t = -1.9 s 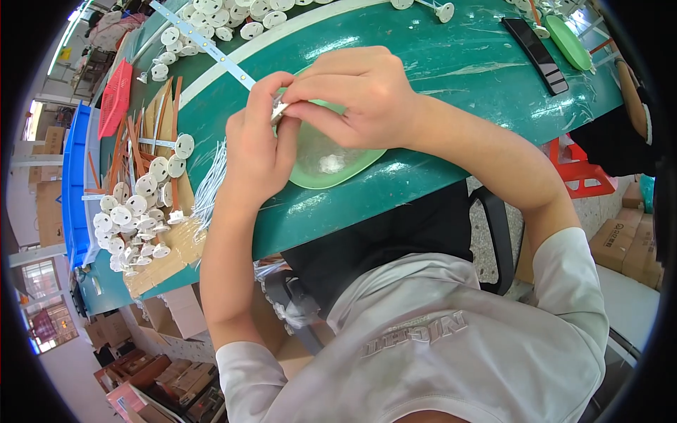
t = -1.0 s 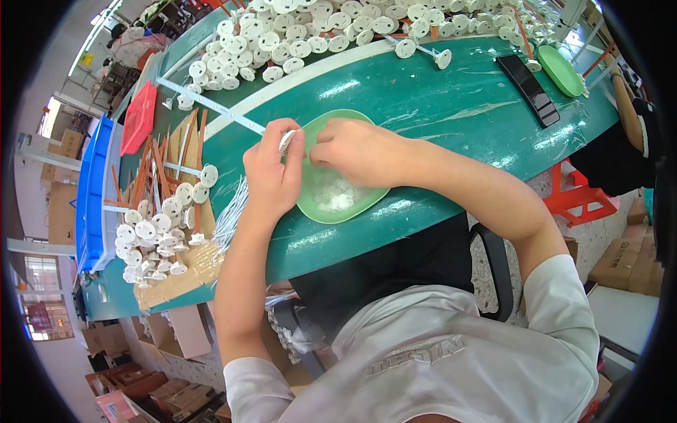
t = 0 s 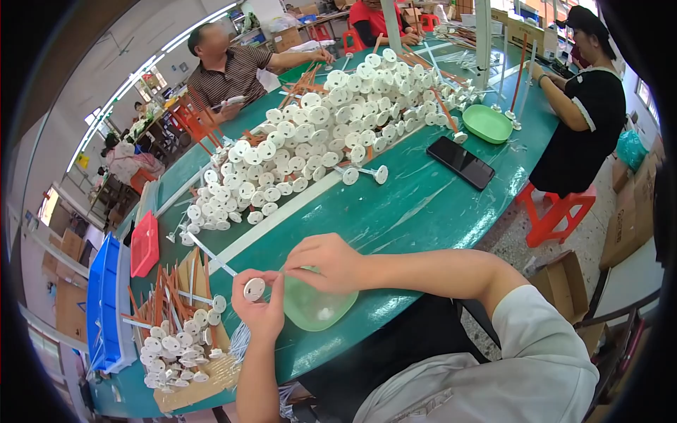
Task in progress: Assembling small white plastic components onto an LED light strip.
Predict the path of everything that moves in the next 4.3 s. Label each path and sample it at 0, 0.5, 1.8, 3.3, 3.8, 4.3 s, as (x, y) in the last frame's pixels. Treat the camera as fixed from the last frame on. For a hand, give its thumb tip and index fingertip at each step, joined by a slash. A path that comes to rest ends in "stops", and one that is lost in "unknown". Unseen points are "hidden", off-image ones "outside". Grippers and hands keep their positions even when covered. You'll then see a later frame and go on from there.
LED strip with round white base: (221, 262) (222, 263) (234, 299) (117, 344) hidden hidden
left hand: (284, 278)/(263, 273) (284, 276)/(267, 273) (286, 291)/(270, 258) (146, 368)/(148, 370) (113, 312)/(112, 312) (246, 182)/(224, 188)
right hand: (296, 274)/(293, 269) (299, 271)/(296, 266) (301, 284)/(297, 281) (308, 271)/(306, 270) (306, 279)/(306, 277) (303, 283)/(307, 281)

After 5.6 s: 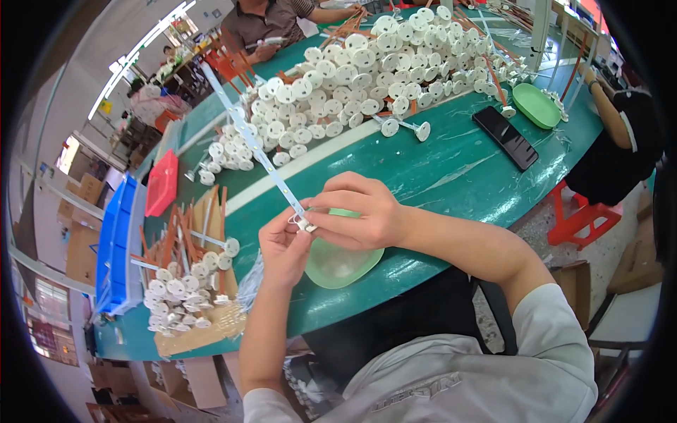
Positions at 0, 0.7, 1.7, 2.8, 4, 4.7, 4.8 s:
LED strip with round white base: (257, 150) (252, 149) (274, 112) (312, 132) (267, 144) (311, 143) (307, 143)
left hand: (308, 232)/(307, 199) (317, 234)/(313, 201) (325, 228)/(302, 185) (334, 245)/(333, 199) (301, 218)/(313, 191) (320, 243)/(330, 197) (321, 243)/(330, 198)
right hand: (327, 224)/(317, 217) (335, 225)/(319, 227) (326, 212)/(322, 207) (331, 208)/(322, 204) (329, 203)/(323, 193) stops

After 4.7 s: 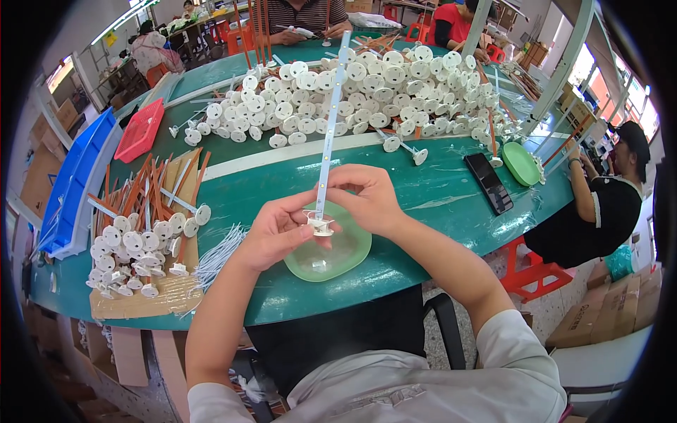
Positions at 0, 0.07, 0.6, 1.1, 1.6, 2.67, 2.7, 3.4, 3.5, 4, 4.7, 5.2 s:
LED strip with round white base: (331, 131) (326, 129) (320, 130) (411, 138) (405, 164) (293, 125) (292, 125) (241, 91) (223, 107) (247, 173) (252, 172) (257, 172)
left hand: (314, 229)/(331, 188) (315, 229)/(331, 189) (319, 230)/(328, 186) (316, 219)/(306, 177) (311, 212)/(301, 174) (275, 189)/(293, 180) (276, 190)/(293, 180) (233, 136)/(264, 129) (247, 144)/(273, 135) (271, 168)/(287, 153) (278, 172)/(295, 160) (283, 174)/(302, 167)
right hand: (326, 195)/(321, 189) (326, 192)/(322, 186) (343, 166)/(338, 169) (325, 198)/(318, 178) (321, 207)/(318, 193) (329, 261)/(322, 249) (327, 260)/(320, 249) (321, 244)/(320, 241) (317, 232)/(316, 228) (321, 195)/(318, 197) (324, 185)/(320, 183) (322, 185)/(320, 182)

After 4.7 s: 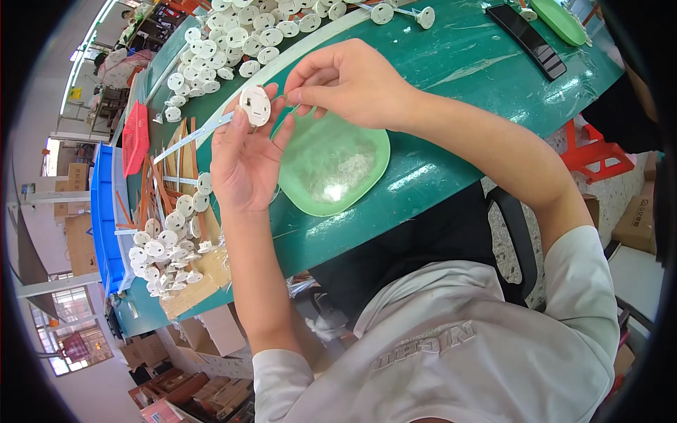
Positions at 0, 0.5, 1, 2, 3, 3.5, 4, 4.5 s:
LED strip with round white base: (205, 130) (211, 127) (208, 125) (210, 116) (217, 145) (200, 136) (206, 131) (186, 175)
left hand: (233, 113)/(252, 87) (241, 111)/(265, 89) (254, 108)/(271, 95) (271, 118)/(281, 99) (252, 118)/(259, 87) (268, 118)/(267, 92) (243, 120)/(261, 89) (282, 120)/(257, 98)
right hand: (299, 97)/(297, 96) (299, 97)/(297, 95) (306, 109)/(303, 102) (304, 36)/(299, 37) (294, 104)/(292, 97) (293, 113)/(290, 106) (293, 110)/(283, 105) (297, 111)/(292, 101)

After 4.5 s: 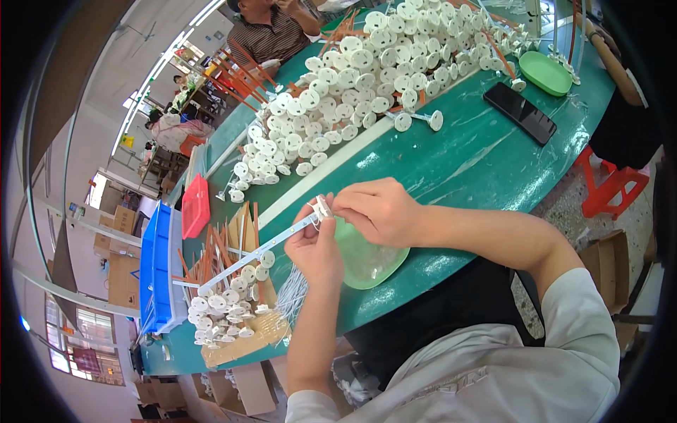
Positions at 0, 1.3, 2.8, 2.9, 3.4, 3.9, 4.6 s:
LED strip with round white base: (262, 250) (261, 227) (153, 256) (172, 239) (179, 201) (182, 219) (151, 242)
left hand: (333, 217)/(314, 198) (336, 214)/(328, 197) (191, 263)/(197, 248) (214, 251)/(220, 232) (227, 211)/(233, 199) (246, 244)/(246, 217) (189, 245)/(192, 241)
right hand: (344, 213)/(341, 207) (348, 215)/(342, 210) (347, 241)/(336, 225) (344, 249)/(323, 217) (347, 267)/(344, 270) (340, 265)/(315, 225) (348, 253)/(365, 256)

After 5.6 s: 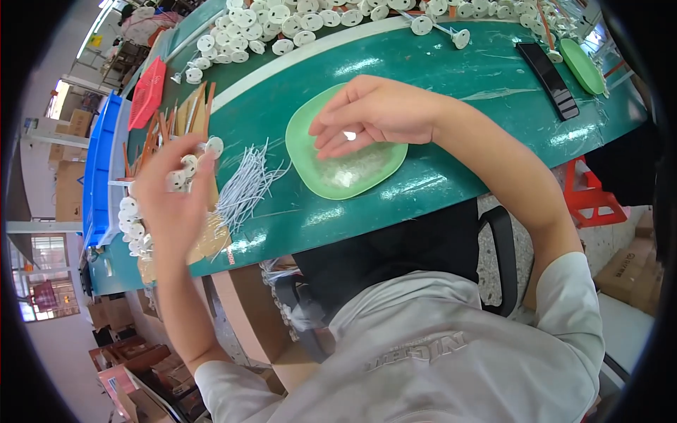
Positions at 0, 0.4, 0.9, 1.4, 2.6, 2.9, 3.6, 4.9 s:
LED strip with round white base: hidden hidden hidden hidden outside outside (269, 113) (283, 130)
left hand: (208, 153)/(198, 139) (303, 161)/(292, 148) (290, 209)/(283, 204) (299, 210)/(292, 212) (301, 212)/(294, 215) (302, 218)/(300, 217) (339, 234)/(348, 182) (327, 266)/(344, 204)
right hand: (327, 126)/(319, 134) (340, 132)/(330, 130) (341, 139)/(352, 129) (352, 130)/(346, 125) outside (341, 47)/(359, 24) (355, 231)/(359, 219) (366, 244)/(366, 241)

